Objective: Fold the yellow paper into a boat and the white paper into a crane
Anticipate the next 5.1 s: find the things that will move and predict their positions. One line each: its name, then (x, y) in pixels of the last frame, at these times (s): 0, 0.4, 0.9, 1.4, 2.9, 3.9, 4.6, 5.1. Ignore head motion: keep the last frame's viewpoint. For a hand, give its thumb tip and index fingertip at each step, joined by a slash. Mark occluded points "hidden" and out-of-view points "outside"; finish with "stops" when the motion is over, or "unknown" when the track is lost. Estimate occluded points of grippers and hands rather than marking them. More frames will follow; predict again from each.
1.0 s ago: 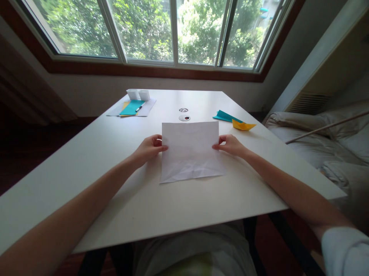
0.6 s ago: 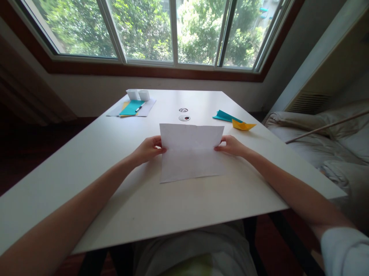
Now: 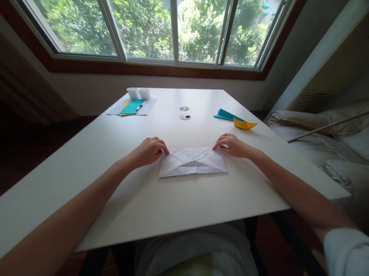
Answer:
white square paper: (193, 162) (193, 162) (192, 161) (193, 161) (188, 161) (188, 157) (198, 155) (195, 160)
left hand: (162, 151)/(168, 156) (187, 164)/(191, 159) (194, 168)/(192, 151) (193, 170)/(191, 150) (164, 178)/(171, 147) (165, 164)/(168, 147) (171, 154)/(171, 136) (179, 165)/(182, 156)
right hand: (219, 147)/(213, 151) (204, 157)/(201, 152) (195, 167)/(192, 150) (195, 170)/(193, 149) (216, 184)/(199, 156) (217, 149)/(210, 148) (224, 133)/(221, 132) (215, 154)/(207, 151)

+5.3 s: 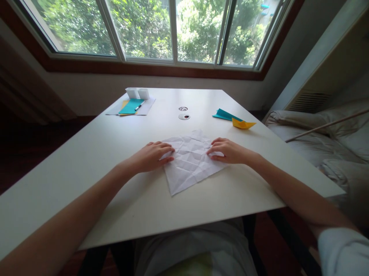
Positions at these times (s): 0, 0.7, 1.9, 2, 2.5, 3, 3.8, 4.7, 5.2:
white square paper: (191, 159) (190, 160) (190, 153) (191, 153) (191, 149) (192, 163) (192, 166) (192, 165) (189, 158)
left hand: (174, 159)/(176, 151) (166, 143)/(165, 145) (169, 151)/(170, 138) (169, 152)/(170, 137) (167, 148)/(168, 143) (163, 152)/(169, 156) (191, 170)/(195, 157) (171, 176)/(166, 162) (169, 165)/(170, 150)
right hand: (212, 158)/(206, 156) (212, 153)/(212, 139) (214, 148)/(212, 136) (214, 148)/(212, 137) (216, 147)/(214, 145) (217, 148)/(212, 150) (197, 168)/(192, 155) (216, 181)/(210, 153) (213, 176)/(200, 154)

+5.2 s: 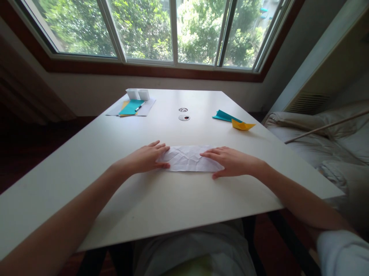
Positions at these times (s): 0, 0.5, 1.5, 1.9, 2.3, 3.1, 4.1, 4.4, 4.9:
white square paper: (189, 159) (189, 157) (190, 154) (190, 156) (191, 155) (189, 157) (192, 151) (191, 150) (192, 154)
left hand: (169, 166)/(170, 151) (170, 164)/(174, 154) (170, 153)/(170, 156) (167, 143)/(165, 123) (171, 157)/(174, 151) (164, 155)/(164, 151) (158, 152)/(160, 150) (158, 152)/(158, 150) (155, 151)/(158, 150)
right hand: (213, 177)/(200, 156) (212, 173)/(202, 161) (213, 162)/(213, 164) (217, 136)/(218, 140) (217, 150)/(223, 148) (218, 154)/(225, 153) (224, 150)/(224, 149) (224, 148)/(223, 147) (224, 146)/(222, 146)

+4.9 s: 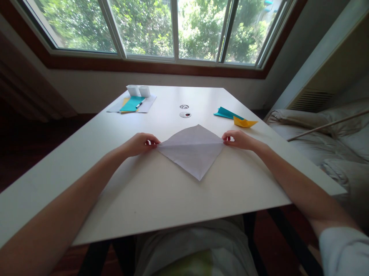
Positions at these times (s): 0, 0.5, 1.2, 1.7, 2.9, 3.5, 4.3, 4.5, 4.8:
white square paper: (193, 150) (194, 156) (195, 159) (192, 156) (196, 140) (195, 139) (185, 165) stops
left hand: (156, 146)/(159, 145) (156, 149)/(162, 149) (173, 158)/(187, 157) (165, 157)/(172, 155) (162, 143)/(165, 142) (162, 145)/(163, 147) (180, 167)/(185, 154) (179, 170)/(184, 148) (176, 152)/(179, 142)
right hand: (226, 143)/(224, 143) (226, 143)/(219, 144) (211, 153)/(205, 151) (200, 182)/(192, 169) (212, 154)/(205, 154) (213, 149)/(209, 150) (212, 157)/(207, 162) (211, 159)/(207, 163) (206, 158)/(202, 159)

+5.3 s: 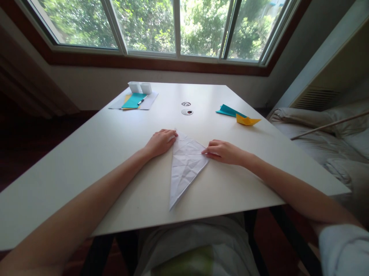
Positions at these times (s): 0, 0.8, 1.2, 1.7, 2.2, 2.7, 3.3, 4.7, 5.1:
white square paper: (185, 163) (190, 157) (193, 155) (194, 154) (197, 149) (202, 145) (206, 144) (193, 148) (193, 152)
left hand: (176, 139)/(178, 137) (183, 166)/(187, 146) (189, 170)/(192, 151) (185, 190)/(193, 149) (177, 173)/(184, 148) (181, 158)/(184, 153) (177, 153)/(180, 154) (178, 154)/(176, 158) (170, 142)/(168, 134)
right hand: (207, 155)/(202, 155) (210, 150)/(206, 149) (207, 158)/(200, 157) (198, 170)/(197, 163) (211, 159)/(205, 150) (211, 153)/(209, 147) (218, 153)/(211, 140) (214, 147)/(210, 140) (215, 146)/(209, 139)

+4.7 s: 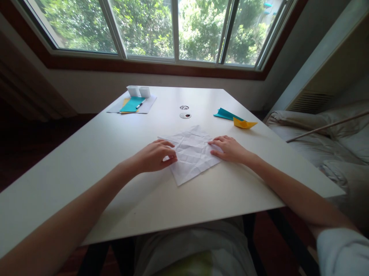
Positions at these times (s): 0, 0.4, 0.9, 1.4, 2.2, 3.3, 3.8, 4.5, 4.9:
white square paper: (191, 153) (191, 157) (189, 157) (191, 151) (193, 151) (197, 162) (196, 162) (196, 162) (192, 159)
left hand: (176, 159)/(174, 162) (168, 147)/(166, 138) (170, 152)/(170, 147) (165, 152)/(163, 150) (156, 150)/(161, 149) (190, 163)/(192, 155) (198, 175)/(190, 152) (186, 171)/(166, 150) (175, 168)/(171, 143)
right hand: (211, 151)/(208, 144) (212, 151)/(207, 143) (213, 151)/(208, 142) (220, 146)/(220, 146) (222, 142)/(221, 143) (203, 160)/(196, 152) (199, 174)/(193, 151) (215, 165)/(217, 146) (216, 161)/(208, 144)

